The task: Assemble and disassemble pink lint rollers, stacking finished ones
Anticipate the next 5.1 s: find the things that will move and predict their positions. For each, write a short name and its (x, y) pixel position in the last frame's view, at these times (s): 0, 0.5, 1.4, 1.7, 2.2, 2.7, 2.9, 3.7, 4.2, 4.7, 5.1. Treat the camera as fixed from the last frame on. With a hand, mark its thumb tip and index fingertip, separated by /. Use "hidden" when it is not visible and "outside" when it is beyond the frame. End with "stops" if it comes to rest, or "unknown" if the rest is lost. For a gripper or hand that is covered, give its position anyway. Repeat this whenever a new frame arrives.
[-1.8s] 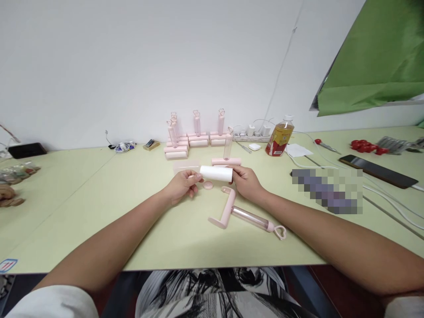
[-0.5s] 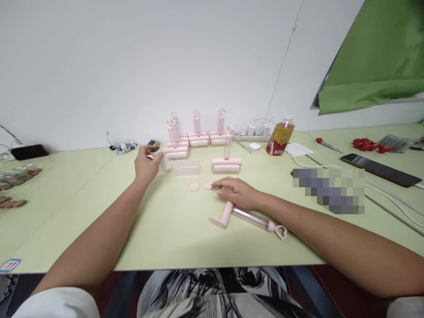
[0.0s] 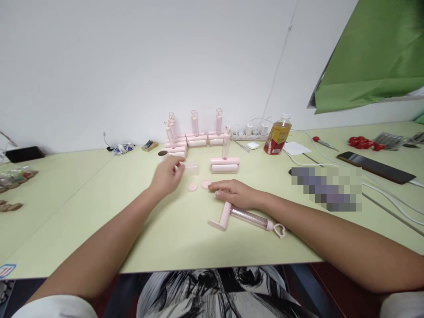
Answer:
pink roller frame: (224, 216) (224, 216) (212, 200) (212, 202) (211, 203) (211, 205) (211, 206) (212, 203) (204, 192) (191, 174) (190, 175)
clear handle tube: (249, 217) (249, 217) (227, 198) (227, 198) (225, 198) (224, 199) (225, 200) (225, 199) (221, 192) (217, 197) (217, 197)
pink round end cap: (205, 185) (197, 184) hidden hidden hidden hidden hidden (191, 183) stops
left hand: (183, 166)/(185, 161) (198, 186)/(197, 185) (217, 195)/(213, 200) (216, 199)/(215, 199) (218, 199)/(213, 198) (218, 202)/(215, 196) (219, 204)/(215, 198) (220, 200)/(222, 194) (211, 187)/(208, 189) (187, 171)/(187, 174) (186, 174)/(186, 172)
right hand: (215, 195)/(207, 191) (216, 192)/(208, 189) (222, 206)/(224, 199) (220, 206)/(219, 198) (220, 207)/(217, 204) (221, 208)/(219, 204) (221, 211)/(220, 207) (221, 209)/(221, 206) (222, 200)/(220, 196) (221, 204)/(221, 203) (221, 204)/(219, 201)

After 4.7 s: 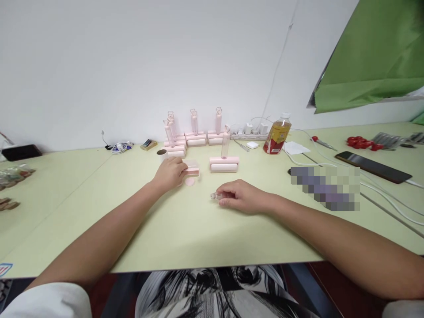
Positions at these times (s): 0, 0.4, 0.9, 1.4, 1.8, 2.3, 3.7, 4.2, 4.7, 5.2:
clear handle tube: (216, 197) (216, 197) (213, 190) (213, 199) (213, 200) (187, 171) (162, 168) stops
pink heart-shaped handle cap: hidden hidden hidden (223, 197) (224, 197) (221, 193) (222, 193) (218, 203) (150, 147) (156, 150)
left hand: (186, 171)/(186, 173) (184, 173)/(185, 172) (209, 193)/(211, 188) (220, 204)/(211, 199) (221, 206)/(210, 202) (187, 180)/(186, 171) (168, 161)/(158, 154) (219, 211)/(219, 205) (156, 147)/(150, 150) (160, 150)/(156, 154)
right hand: (220, 203)/(220, 202) (220, 204)/(218, 200) (219, 201)/(213, 188) (213, 203)/(224, 204) (216, 202)/(227, 212) (217, 199)/(227, 205) (218, 200)/(231, 205) (215, 210)/(222, 216) (215, 205)/(211, 205) (216, 205)/(212, 207)

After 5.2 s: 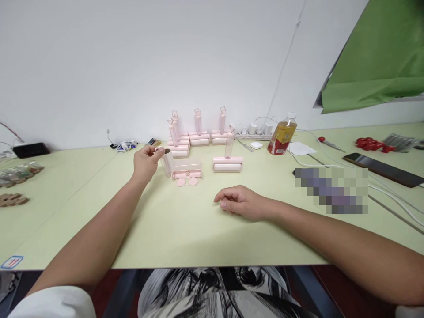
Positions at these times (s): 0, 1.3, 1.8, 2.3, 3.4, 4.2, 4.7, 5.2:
pink roller frame: (228, 160) (228, 160) (227, 161) (226, 160) (227, 161) (216, 174) (203, 164) (199, 160)
white lint roll: (228, 166) (228, 166) (226, 167) (226, 167) (226, 167) (219, 184) (211, 170) (207, 163)
clear plastic roller cover: (228, 170) (228, 170) (226, 171) (225, 171) (226, 171) (220, 190) (224, 177) (219, 165)
clear handle tube: (229, 145) (229, 145) (229, 145) (228, 146) (228, 147) (203, 163) (177, 155) (175, 156)
pink heart-shaped handle cap: (231, 131) (231, 131) (230, 131) (229, 131) (230, 132) (191, 150) (153, 145) (149, 151)
left hand: (164, 149)/(160, 152) (186, 165)/(187, 160) (188, 181)/(186, 186) (192, 178)/(190, 184) (180, 180)/(173, 186) (203, 174)/(200, 166) (197, 160)/(196, 160) unknown
right hand: (219, 205)/(215, 206) (234, 168)/(241, 152) (234, 171)/(235, 160) (234, 170)/(234, 161) (234, 171)/(234, 160) (230, 182)/(226, 162) (223, 179)/(217, 171) (227, 169)/(221, 159)

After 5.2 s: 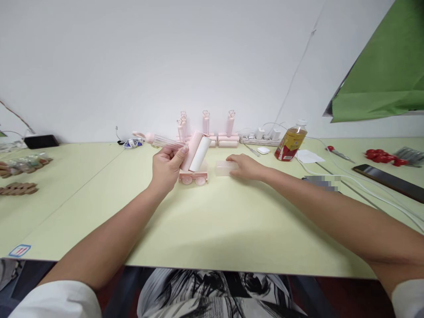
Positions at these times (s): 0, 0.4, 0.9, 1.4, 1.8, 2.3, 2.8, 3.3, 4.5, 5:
pink roller frame: (211, 161) (209, 158) (233, 174) (220, 206) (215, 203) (220, 200) (218, 205) (223, 203) stops
white lint roll: (220, 165) (218, 159) (241, 166) (222, 191) (220, 186) (236, 167) (238, 163) (228, 175) (218, 175) (221, 169)
clear handle tube: (188, 156) (187, 157) (215, 179) (208, 231) (203, 230) (214, 226) (212, 229) (220, 225) stops
pink heart-shaped handle cap: (165, 149) (163, 153) (194, 189) (195, 258) (192, 261) (210, 257) (208, 257) (219, 254) stops
pink round end cap: hidden hidden hidden hidden hidden hidden (226, 155) (210, 173) (199, 178) (205, 169)
right hand: (232, 172)/(226, 162) (223, 168)/(220, 163) (236, 170)/(235, 176) (221, 198)/(222, 201) (217, 188)/(224, 194) (232, 169)/(234, 174) (235, 173)/(237, 162) (230, 184)/(226, 170) (233, 184)/(220, 172) (231, 186)/(222, 173)

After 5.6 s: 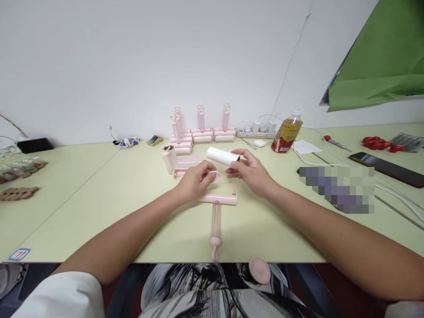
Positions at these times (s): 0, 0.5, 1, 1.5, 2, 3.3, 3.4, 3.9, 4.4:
pink roller frame: (219, 199) (219, 199) (219, 199) (219, 199) (225, 198) (207, 183) (208, 183) (204, 168) (231, 173)
white lint roll: (223, 156) (243, 143) (261, 143) (254, 157) (251, 155) stops
clear handle tube: (216, 220) (216, 220) (216, 220) (216, 220) (217, 221) (220, 181) (220, 182) (229, 171) (248, 146)
pink round end cap: (214, 175) (218, 184) (219, 183) (219, 183) hidden hidden hidden (221, 184) (221, 184)
left hand: (215, 174)/(215, 171) (217, 179)/(220, 182) (216, 180)/(217, 183) (216, 176)/(218, 181) (223, 200)/(212, 202) (212, 180)/(221, 180) (213, 183)/(218, 183) (209, 168)/(205, 171) (223, 169)/(221, 169)
right hand: (231, 161)/(233, 154) (250, 146)/(251, 141) (266, 139)/(267, 135) (251, 152)/(249, 145) (250, 156)/(251, 140) (224, 190)/(223, 189) (224, 191)/(223, 189) (233, 179)/(233, 175) (246, 154)/(249, 153)

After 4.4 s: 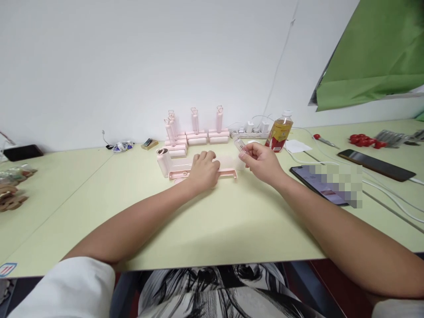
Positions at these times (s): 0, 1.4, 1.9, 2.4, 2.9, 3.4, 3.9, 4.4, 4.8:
clear handle tube: (240, 147) (221, 171) (202, 149) (209, 163) (231, 166) (240, 164) stops
pink heart-shaped handle cap: hidden (237, 169) (259, 148) (245, 165) hidden hidden hidden (247, 153) (248, 149)
left hand: (218, 170)/(216, 170) (213, 174)/(208, 169) (200, 161)/(196, 154) (206, 170)/(203, 164) (224, 188)/(224, 172) (216, 192)/(214, 191) (216, 193)/(215, 192) (216, 193)/(214, 192) (212, 181)/(214, 178)
right hand: (239, 154)/(242, 153) (230, 166)/(230, 178) (247, 152)/(255, 150) (244, 167)/(245, 163) (229, 175)/(235, 177) (238, 168)/(243, 169) (242, 157)/(246, 151) (241, 162)/(243, 155) (244, 154)/(246, 150)

